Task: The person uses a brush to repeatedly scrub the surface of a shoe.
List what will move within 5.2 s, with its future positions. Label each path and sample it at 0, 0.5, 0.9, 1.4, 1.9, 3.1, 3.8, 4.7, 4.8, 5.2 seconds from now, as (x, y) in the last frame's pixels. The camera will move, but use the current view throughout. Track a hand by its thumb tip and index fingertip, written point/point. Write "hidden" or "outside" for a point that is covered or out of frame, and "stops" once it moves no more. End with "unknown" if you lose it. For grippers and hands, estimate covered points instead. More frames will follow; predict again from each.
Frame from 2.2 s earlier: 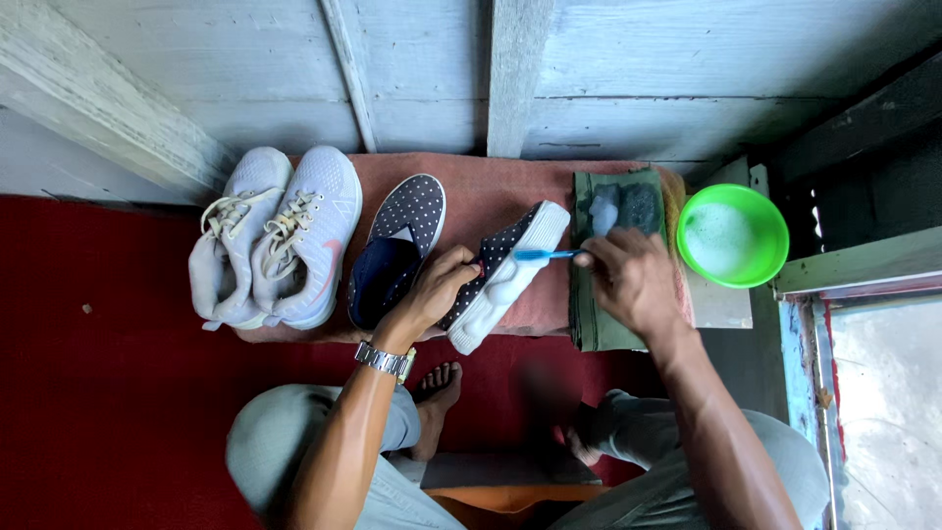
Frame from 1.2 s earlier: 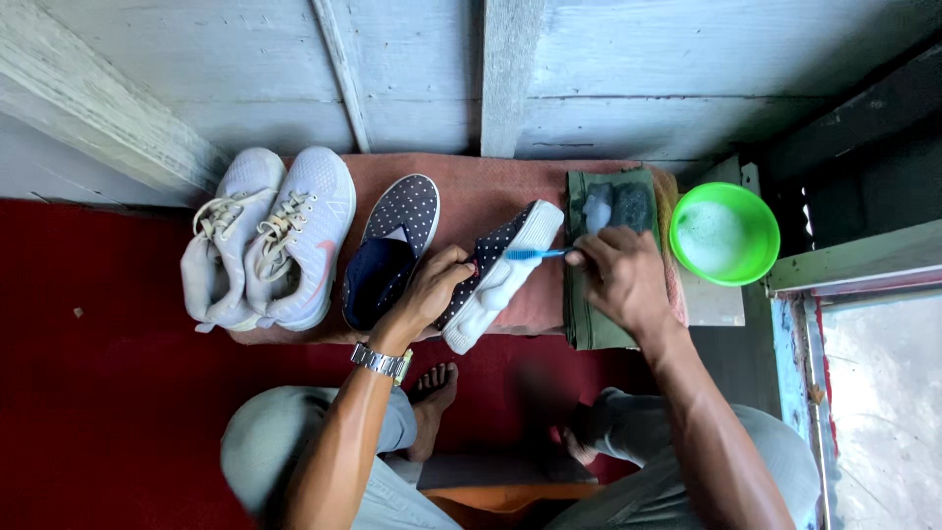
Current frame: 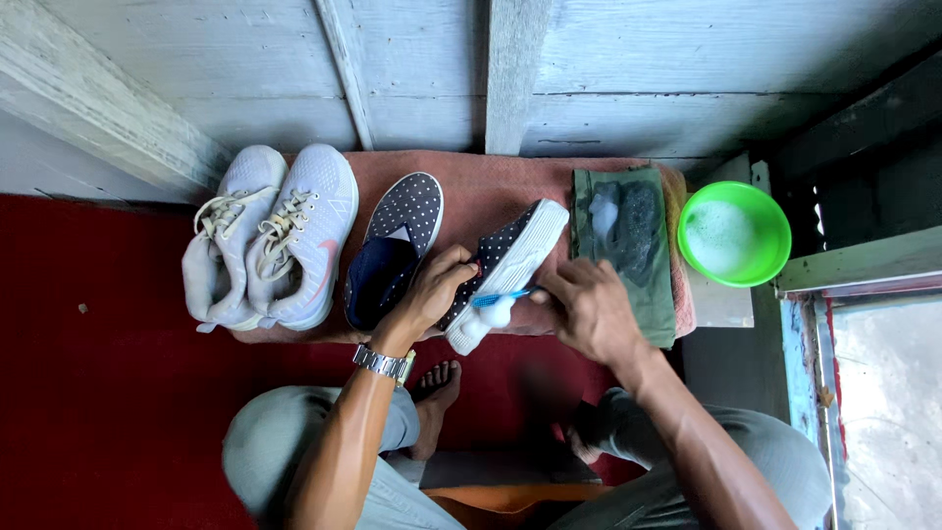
blue toothbrush: (514, 296) (540, 263) (532, 275) (527, 282) (526, 285) (538, 262) (540, 270) (537, 278) (523, 296) (506, 319)
navy polka-dot slip-on shoe: (502, 274) (504, 273) (504, 276) (504, 275) (505, 277) (499, 257) stops
left hand: (475, 268)/(473, 276) (475, 268)/(474, 275) (476, 267)/(472, 274) (479, 266)/(473, 281) (476, 261)/(476, 274) (468, 248)/(472, 255) (469, 250)/(471, 257) (480, 259)/(478, 270) (471, 259)/(469, 267) (478, 260)/(478, 271)
right hand: (539, 293)/(546, 296) (570, 261)/(574, 265) (558, 274)/(562, 284) (555, 278)/(553, 283) (556, 288)/(560, 291) (559, 293)/(566, 292) (574, 283)/(570, 284) (568, 296)/(566, 280) (562, 327)/(557, 305) (532, 319)/(533, 319)

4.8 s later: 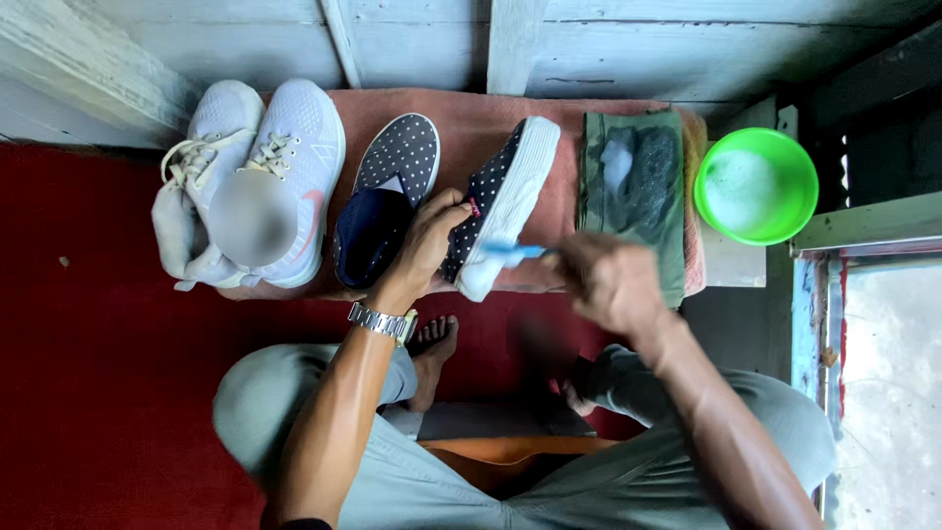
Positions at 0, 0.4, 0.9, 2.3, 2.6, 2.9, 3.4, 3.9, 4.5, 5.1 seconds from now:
blue toothbrush: (527, 252) (508, 277) (529, 272) (503, 293) (506, 290) (503, 300) (490, 323) (489, 318) (517, 273) (534, 250)
right hand: (568, 285)/(563, 262) (537, 278)/(537, 277) (562, 276)/(565, 268) (544, 321)/(530, 310) (544, 323)/(541, 312) (538, 326)/(527, 293) (524, 339)/(512, 315) (526, 318)/(517, 333) (556, 300)/(539, 274) (578, 264)/(566, 261)

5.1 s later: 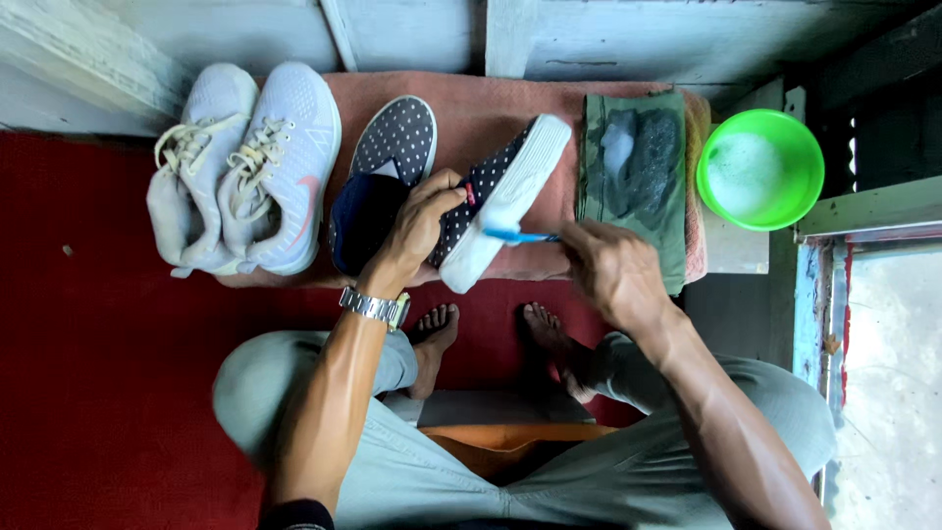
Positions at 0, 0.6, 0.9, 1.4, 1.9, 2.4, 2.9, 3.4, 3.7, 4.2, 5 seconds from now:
blue toothbrush: (530, 237) (516, 254) (534, 238) (503, 261) (544, 210) (520, 235) (548, 203) (544, 201) (555, 186) (552, 199) (574, 167)
right hand: (574, 250)/(563, 247) (559, 272)/(549, 269) (572, 279)/(565, 260) (554, 309)/(538, 274) (576, 261)/(574, 240) (557, 274)/(555, 263) (587, 235)/(576, 232) (582, 236)/(570, 230) (582, 211)/(582, 206) (582, 224)/(568, 204) (605, 191)/(598, 187)

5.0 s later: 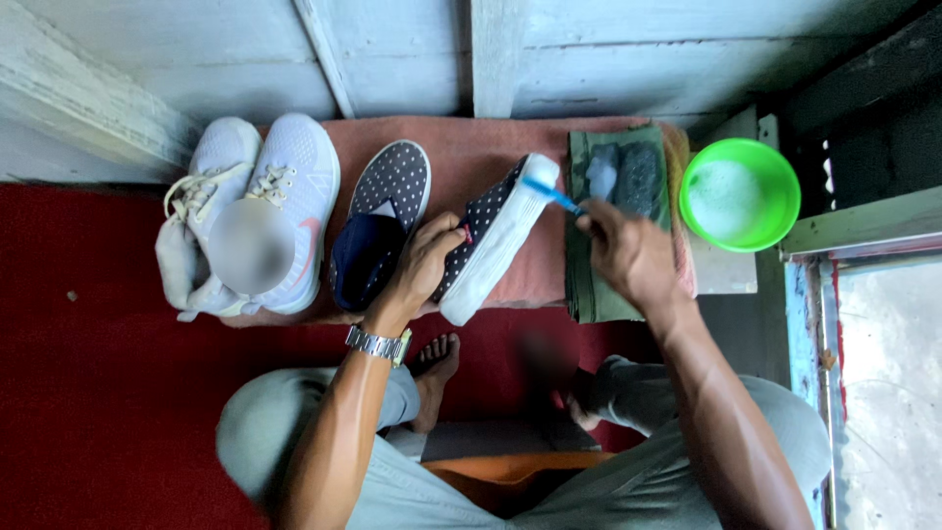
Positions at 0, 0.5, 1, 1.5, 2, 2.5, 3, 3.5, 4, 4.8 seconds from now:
blue toothbrush: (561, 200) (545, 220) (543, 218) (554, 201) (535, 225) (562, 184) (546, 218) (561, 189) (548, 209) (550, 203)
right hand: (591, 222)/(585, 218) (581, 242)/(564, 227) (571, 235)/(562, 239) (585, 225)/(578, 214) (566, 237)/(556, 241) (588, 209)/(590, 202) (569, 223)/(567, 231) (586, 210)/(587, 207) (572, 223)/(570, 216) (573, 223)/(570, 219)

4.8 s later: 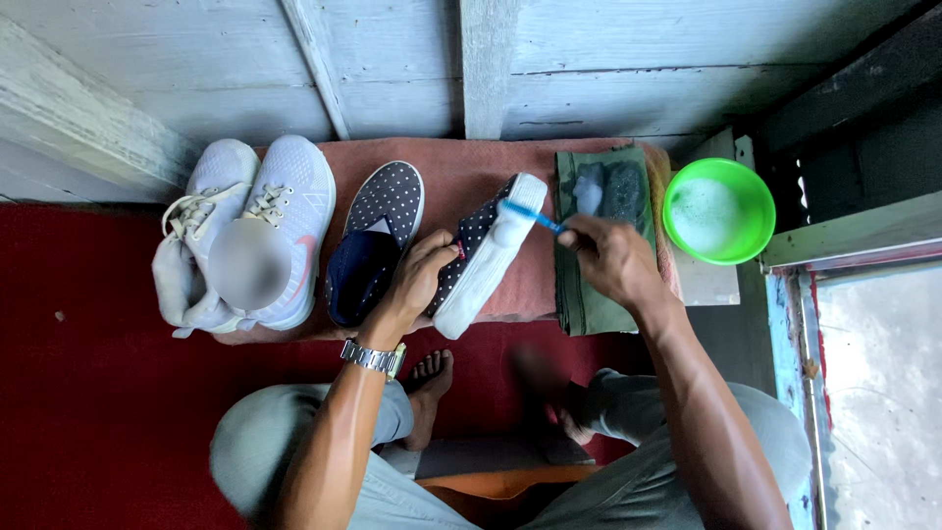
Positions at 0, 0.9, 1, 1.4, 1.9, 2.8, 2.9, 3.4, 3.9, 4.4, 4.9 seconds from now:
blue toothbrush: (540, 219) (543, 220) (540, 226) (554, 205) (550, 222) (551, 219) (546, 221) (555, 207) (541, 225) stops
right hand: (562, 238)/(560, 235) (562, 234)/(563, 226) (560, 234)/(562, 228) (576, 227)/(577, 218) (575, 241)/(566, 224) (572, 228)/(571, 220) (564, 236)/(567, 227) (574, 226)/(575, 218) (557, 241)/(561, 231) (559, 244)/(553, 242) (562, 244)/(558, 238)

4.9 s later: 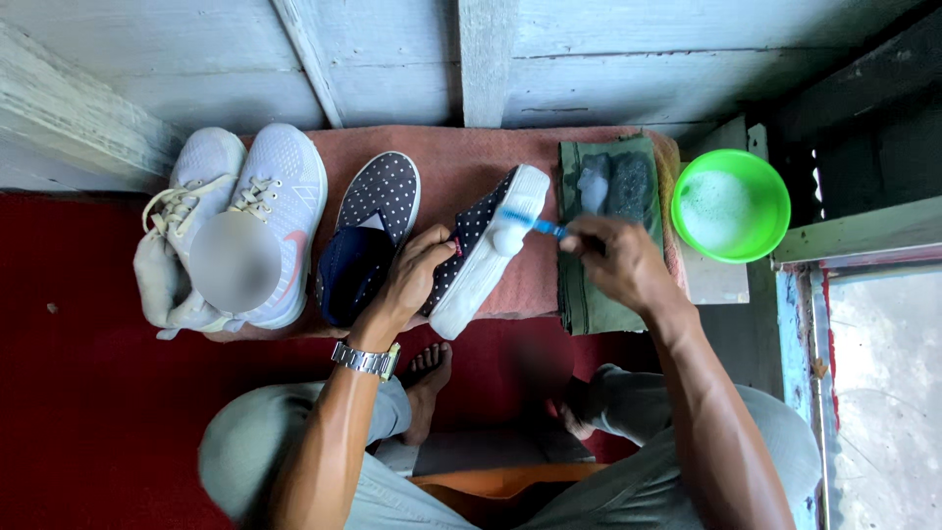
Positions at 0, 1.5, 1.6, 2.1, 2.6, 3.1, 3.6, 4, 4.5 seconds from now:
blue toothbrush: (542, 227) (539, 225) (526, 252) (530, 240) (544, 219) (521, 253) (548, 211) (529, 243) (534, 240)
right hand: (565, 240)/(560, 234) (575, 258)/(563, 253) (568, 277)/(552, 266) (556, 266)/(546, 257) (579, 248)/(569, 243) (551, 277)/(542, 261) (578, 247)/(573, 235) (558, 268)/(548, 260) (572, 265)/(563, 262)

